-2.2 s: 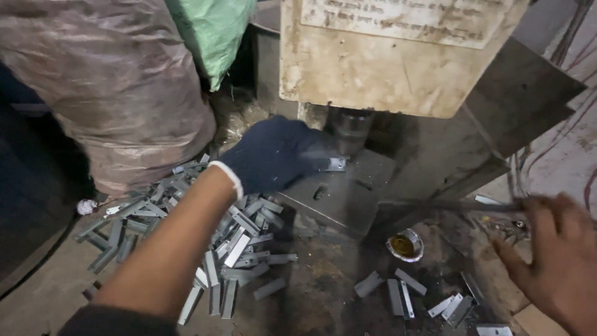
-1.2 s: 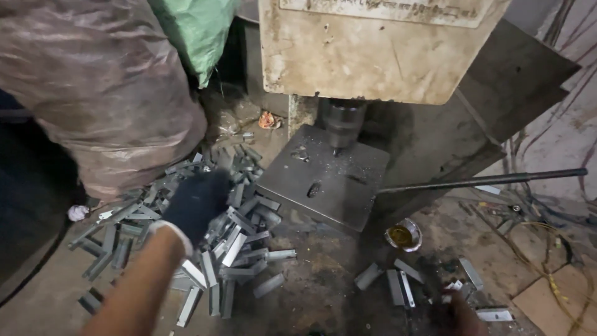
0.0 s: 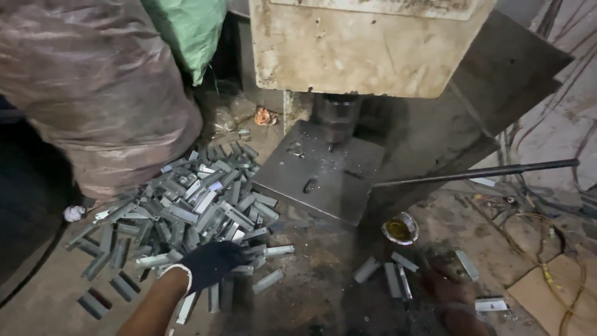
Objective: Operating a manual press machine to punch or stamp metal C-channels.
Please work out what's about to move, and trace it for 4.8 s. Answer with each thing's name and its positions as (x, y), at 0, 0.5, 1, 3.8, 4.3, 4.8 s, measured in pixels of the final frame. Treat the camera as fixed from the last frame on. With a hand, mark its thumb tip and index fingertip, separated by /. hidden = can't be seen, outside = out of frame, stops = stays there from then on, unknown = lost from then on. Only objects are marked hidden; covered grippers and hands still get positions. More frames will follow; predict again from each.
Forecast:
left hand: (243, 259)/(243, 262) (247, 260)/(245, 261) (239, 267)/(242, 270) (241, 282)/(245, 278) (282, 284)/(285, 275) outside/(378, 308)

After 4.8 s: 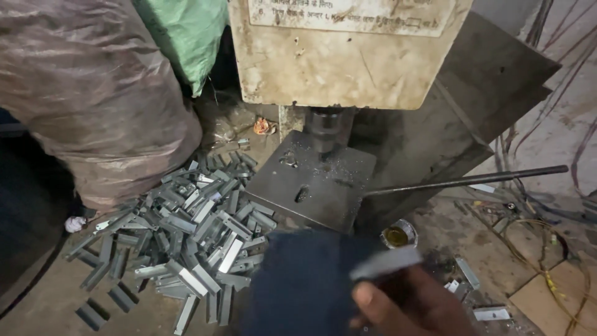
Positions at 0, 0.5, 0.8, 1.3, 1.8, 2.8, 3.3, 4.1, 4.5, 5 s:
long metal press lever: (465, 181) (465, 181) (465, 181) (467, 183) (457, 199) (428, 233) (424, 235) (459, 194) (468, 185) (466, 185)
metal C-channel: (385, 264) (296, 153) (296, 152) (299, 164) (310, 175) (310, 159) (311, 159) (310, 162) (306, 170) (311, 178)
left hand: outside/(374, 315) (300, 163)/(280, 162) (308, 169)/(288, 162) (310, 174)/(288, 171) (313, 187)/(294, 175) (303, 160)/(290, 147) (304, 158)/(300, 135) (307, 161)/(304, 143) (305, 178)/(303, 158) (304, 188)/(307, 165)
right hand: (374, 296)/(385, 272) (404, 254)/(400, 258) (421, 230)/(419, 226) (470, 202)/(479, 193) (480, 217)/(506, 184) (421, 267)/(439, 237) (417, 264)/(418, 240) (491, 207)/(514, 190) (521, 198)/(529, 199) (509, 204)/(522, 206)

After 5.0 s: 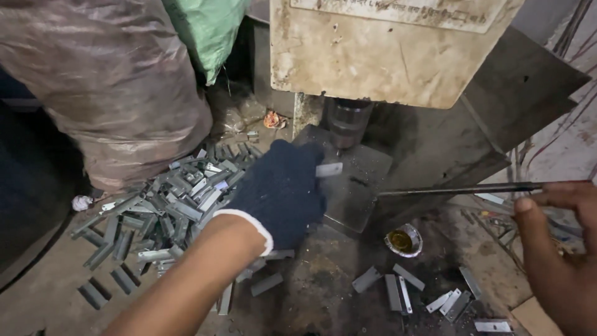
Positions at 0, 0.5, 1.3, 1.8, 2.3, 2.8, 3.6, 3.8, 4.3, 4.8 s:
long metal press lever: (480, 189) (468, 201) (440, 229) (429, 239) (477, 189) (482, 190) (468, 209) (454, 215) (438, 228) (452, 216)
metal C-channel: (325, 171) (327, 165) (324, 155) (326, 157) (316, 153) (309, 164) (326, 161) (325, 153) (328, 156) (329, 158)
left hand: (317, 181)/(321, 158) (317, 178)/(313, 171) (312, 154)/(310, 149) (319, 164)/(314, 156) (316, 168)/(310, 131) (298, 166)/(288, 125) (333, 175)/(320, 134) (330, 164)/(322, 126) (328, 170)/(316, 155) (331, 167)/(318, 156)
right hand: (523, 212)/(535, 214) (489, 225)/(522, 204) (434, 263)/(459, 245) (437, 269)/(446, 262) (506, 208)/(532, 180) (504, 216)/(533, 196) (491, 246)/(526, 217) (463, 258)/(500, 216) (497, 252)/(528, 223) unknown

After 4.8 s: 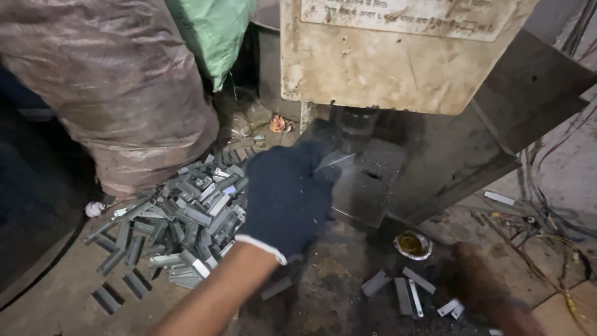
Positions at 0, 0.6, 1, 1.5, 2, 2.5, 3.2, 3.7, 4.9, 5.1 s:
long metal press lever: (460, 218) (492, 192) (492, 191) (492, 190) (470, 212) (463, 219) (443, 233) (455, 223) (495, 189) (495, 189)
metal C-channel: (334, 162) (333, 163) (331, 167) (337, 184) (345, 168) (340, 162) (332, 156) (329, 158) hidden hidden
left hand: (337, 172)/(323, 161) (328, 170)/(315, 166) (327, 176)/(317, 169) (337, 176)/(323, 172) (335, 183)/(332, 175) (324, 167)/(319, 160) (315, 151)/(309, 143) (318, 155)/(322, 140) (248, 192)/(252, 209) (284, 292)/(280, 288)

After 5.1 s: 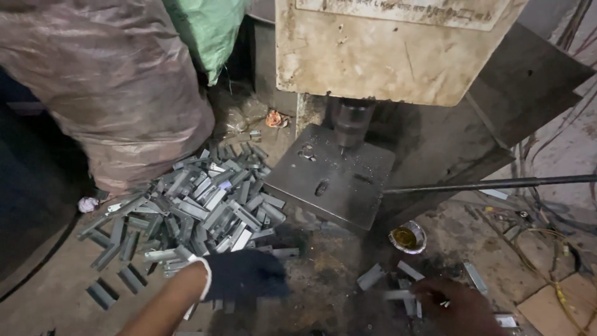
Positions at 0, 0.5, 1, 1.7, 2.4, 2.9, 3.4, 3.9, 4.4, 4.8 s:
long metal press lever: (493, 184) (493, 184) (484, 184) (447, 217) (420, 234) (482, 188) (489, 185) (489, 185) (457, 211) (452, 214)
metal C-channel: (401, 295) (367, 248) (326, 167) (329, 152) (329, 150) (324, 157) (328, 167) (317, 175) (329, 161) (325, 152)
left hand: (280, 289)/(276, 285) (345, 258)/(350, 242) (321, 173)/(312, 157) (318, 150)/(318, 140) (319, 146)/(318, 129) (326, 165)/(318, 152) (322, 183)/(314, 164) (312, 188)/(311, 158) (322, 176)/(319, 155) (313, 154)/(309, 146)
right hand: (424, 298)/(420, 288) (418, 278)/(405, 267) (471, 195)/(503, 169) (434, 253)/(469, 216) (409, 267)/(424, 238) (496, 201)/(517, 182) (470, 223)/(479, 206) (468, 231)/(481, 210) (468, 248)/(502, 208) (456, 255)/(491, 220)

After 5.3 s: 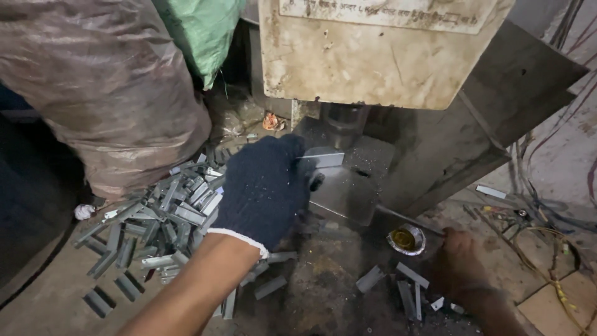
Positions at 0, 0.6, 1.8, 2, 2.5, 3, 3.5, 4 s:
long metal press lever: (436, 231) (456, 215) (485, 182) (481, 183) (466, 199) (455, 208) (451, 209) (452, 212)
metal C-channel: (322, 160) (318, 156) (251, 156) (312, 171) (327, 160) stops
left hand: (311, 163)/(301, 153) (309, 161)/(304, 151) (260, 144)/(240, 99) (325, 170)/(304, 120) (335, 171)/(321, 124) (337, 167)/(321, 126) (326, 171)/(320, 148) (327, 167)/(312, 154)
right hand: (427, 264)/(443, 237) (471, 242)/(487, 218) (498, 215)/(528, 205) (497, 207)/(531, 192) (484, 229)/(512, 194) (462, 240)/(489, 207) (457, 240)/(487, 207) (450, 244)/(488, 213)

